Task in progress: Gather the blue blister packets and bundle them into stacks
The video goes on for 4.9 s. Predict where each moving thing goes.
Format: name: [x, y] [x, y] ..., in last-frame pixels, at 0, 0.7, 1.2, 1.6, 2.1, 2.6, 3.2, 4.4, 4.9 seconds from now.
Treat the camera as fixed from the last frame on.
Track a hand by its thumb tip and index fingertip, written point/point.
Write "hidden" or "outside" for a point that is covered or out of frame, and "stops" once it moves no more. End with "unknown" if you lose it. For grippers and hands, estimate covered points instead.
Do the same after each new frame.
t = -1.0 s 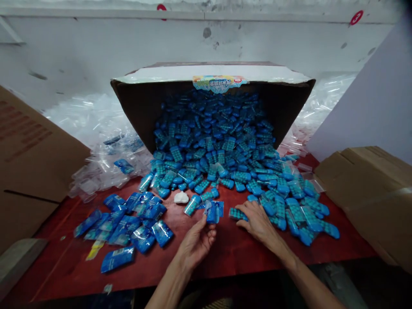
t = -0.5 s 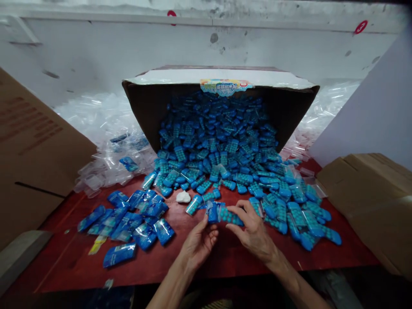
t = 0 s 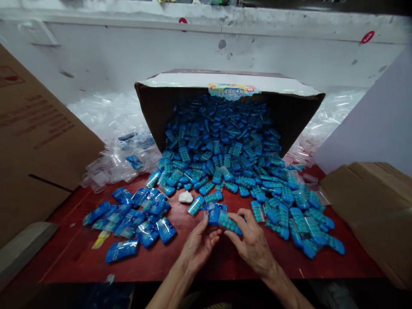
blue blister packet with green bumps: [229, 223] [231, 223] [233, 223] [231, 223] [228, 225] [222, 225] [226, 232] hidden hidden
blue printed plastic sleeve: [216, 214] [216, 214] [217, 216] [216, 219] [219, 221] [219, 221] [224, 229] hidden hidden
left hand: [209, 217]/[213, 219] [210, 217]/[214, 220] [211, 218]/[213, 216] [212, 219]/[214, 217] [215, 219]/[218, 218] [216, 218]/[218, 217] [222, 224]/[228, 225] [138, 212]/[159, 202] [208, 209]/[210, 210]
right hand: [231, 229]/[228, 215] [233, 228]/[229, 214] [233, 232]/[226, 220] [235, 231]/[229, 220] [236, 234]/[228, 222] [231, 229]/[226, 214] [229, 245]/[230, 204] [223, 210]/[218, 204] [218, 198]/[215, 193]

